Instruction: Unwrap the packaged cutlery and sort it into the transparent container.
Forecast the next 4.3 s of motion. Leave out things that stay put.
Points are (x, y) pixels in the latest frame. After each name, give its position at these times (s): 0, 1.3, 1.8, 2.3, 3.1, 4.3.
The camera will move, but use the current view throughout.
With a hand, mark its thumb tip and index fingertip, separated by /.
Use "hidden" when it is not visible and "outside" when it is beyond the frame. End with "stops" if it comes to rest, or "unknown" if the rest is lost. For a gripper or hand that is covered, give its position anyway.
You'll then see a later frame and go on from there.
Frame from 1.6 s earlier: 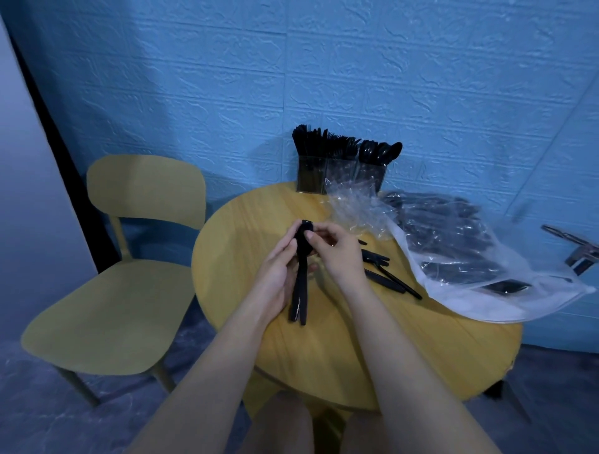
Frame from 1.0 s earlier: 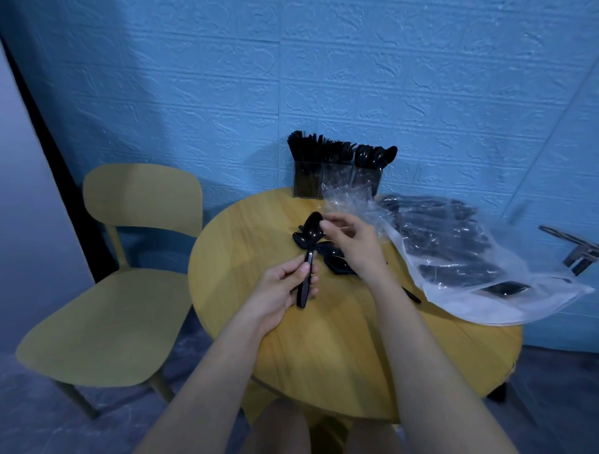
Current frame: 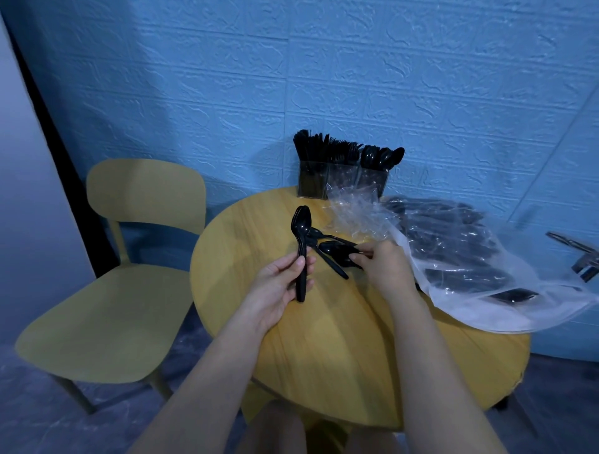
bunch of black plastic spoons: (301, 251) (304, 251) (308, 253) (312, 259) (307, 257) (290, 249)
black plastic spoon: hidden (357, 265) (319, 246) (317, 255) hidden hidden
black plastic spoon: (405, 291) (405, 291) (405, 291) (405, 291) (355, 251) hidden
black plastic spoon: (325, 257) (325, 257) (325, 257) (325, 257) (325, 257) (307, 239)
left hand: (306, 261)/(313, 251) (310, 263)/(318, 252) (313, 262)/(317, 253) (322, 268)/(321, 256) (315, 266)/(317, 257) (300, 256)/(297, 244)
right hand: (353, 253)/(353, 249) (347, 265)/(349, 251) (313, 232)/(318, 219) (313, 236)/(318, 225) (348, 225)/(346, 217) (313, 244)/(307, 244)

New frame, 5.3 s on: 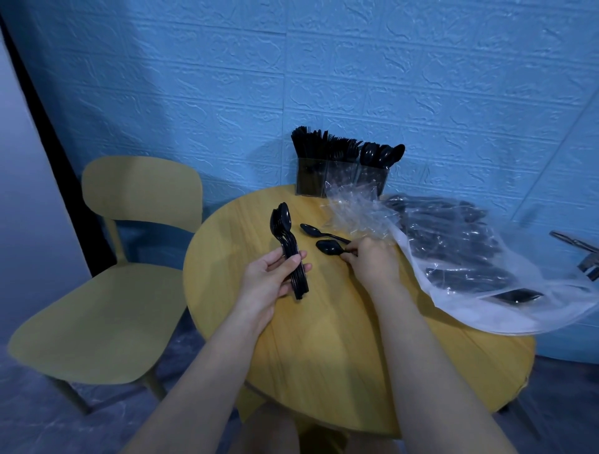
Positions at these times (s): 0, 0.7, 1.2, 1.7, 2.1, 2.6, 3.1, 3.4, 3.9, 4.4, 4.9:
bunch of black plastic spoons: (291, 250) (290, 249) (286, 248) (283, 251) (284, 250) (287, 249) (290, 249) (311, 234) (382, 178) (398, 143) (377, 155)
black plastic spoon: (350, 251) (319, 236) (297, 246) hidden hidden hidden hidden hidden hidden hidden hidden
black plastic spoon: (333, 237) (333, 237) (333, 237) (333, 237) (333, 236) (304, 233) (295, 244) hidden hidden hidden hidden
left hand: (300, 256)/(297, 244) (299, 257)/(298, 245) (295, 256)/(294, 237) (293, 255)/(293, 239) (297, 254)/(294, 246) (297, 254)/(294, 242) (303, 256)/(299, 237) (321, 246)/(321, 230) (384, 187)/(378, 188) (353, 172)/(365, 158) (354, 175)/(365, 160)
right hand: (342, 251)/(347, 246) (315, 233)/(317, 233) (294, 235)/(295, 242) (288, 239)/(281, 243) (338, 231)/(337, 228) (301, 238)/(300, 228) (293, 243)/(293, 248) (308, 223)/(310, 220) (376, 160)/(385, 155) (395, 128)/(405, 127) (370, 147)/(383, 142)

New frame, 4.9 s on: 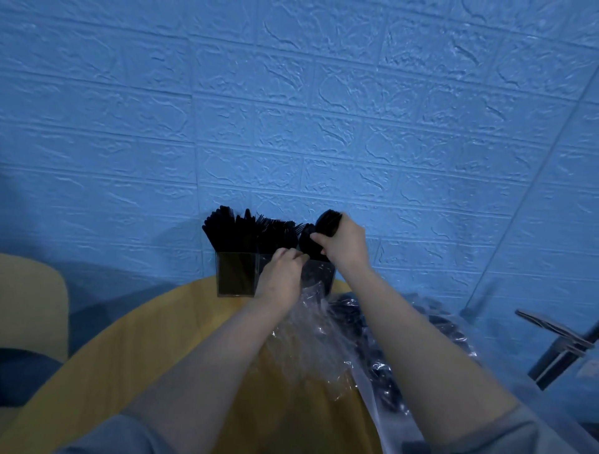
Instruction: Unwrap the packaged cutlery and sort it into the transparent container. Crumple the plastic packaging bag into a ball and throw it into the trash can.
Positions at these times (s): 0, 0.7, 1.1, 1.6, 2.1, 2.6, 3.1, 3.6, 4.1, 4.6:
bunch of black plastic spoons: (322, 240) (314, 257) (321, 259) stops
bunch of clear plastic wrappers: (311, 342) (311, 342) (291, 335) (265, 351) (254, 420) outside outside outside outside outside
left hand: (294, 270)/(307, 248) (285, 272)/(305, 256) (255, 312)/(245, 300) (258, 347)/(258, 336) (265, 406)/(261, 422) outside/(274, 452) outside outside outside outside
right hand: (311, 235)/(328, 227) (304, 248)/(310, 220) (297, 305)/(315, 282) (278, 341)/(272, 343) (279, 393)/(268, 380) outside/(275, 451) outside/(283, 447) (281, 411)/(273, 405) outside outside

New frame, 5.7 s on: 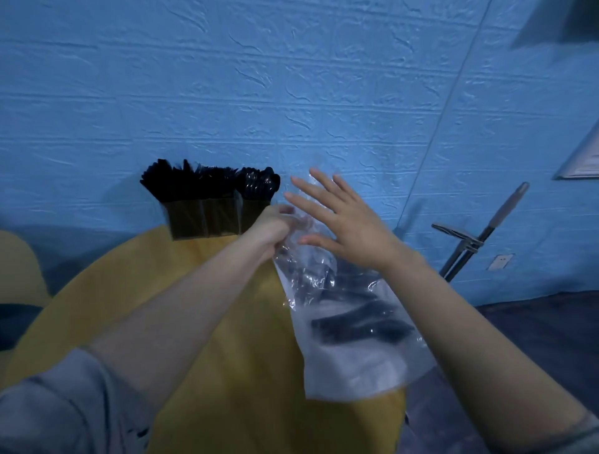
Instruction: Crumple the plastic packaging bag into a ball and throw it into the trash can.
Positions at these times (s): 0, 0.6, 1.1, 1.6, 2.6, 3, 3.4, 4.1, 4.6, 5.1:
bunch of clear plastic wrappers: (304, 243) (348, 178) (465, 156) (486, 171) (401, 274) (374, 318) (356, 332) (354, 336) (358, 337) hidden
gray trash can lid: hidden hidden (383, 306) (383, 306) (383, 306) (383, 306) (363, 310) (353, 308) (353, 308) (357, 323)
left hand: (306, 221)/(300, 211) (353, 172)/(353, 161) (462, 158)/(460, 137) (481, 182)/(464, 169) (402, 276)/(389, 274) (374, 323)/(371, 324) (359, 336)/(347, 336) (355, 343)/(348, 341) (357, 345)/(350, 338) (350, 341)/(348, 325)
right hand: (296, 235)/(287, 190) (342, 188)/(347, 155) (459, 162)/(465, 130) (508, 160)/(498, 156) (410, 273)/(412, 268) (382, 318)/(379, 316) (367, 346)/(360, 327) (363, 344)/(359, 333) (362, 341)/(358, 341) (373, 329)/(363, 320)

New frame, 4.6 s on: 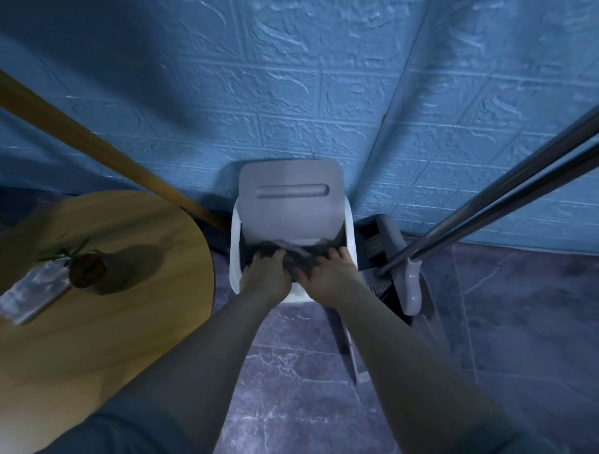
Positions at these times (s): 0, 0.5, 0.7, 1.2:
gray trash can lid: (291, 204) (290, 231) (291, 232) (289, 223)
left hand: (286, 268)/(285, 253) (262, 259)/(271, 231) (280, 263)/(289, 236) (260, 249)/(277, 206)
right hand: (292, 265)/(298, 260) (314, 249)/(308, 227) (305, 242)/(303, 215) (297, 271)/(299, 271)

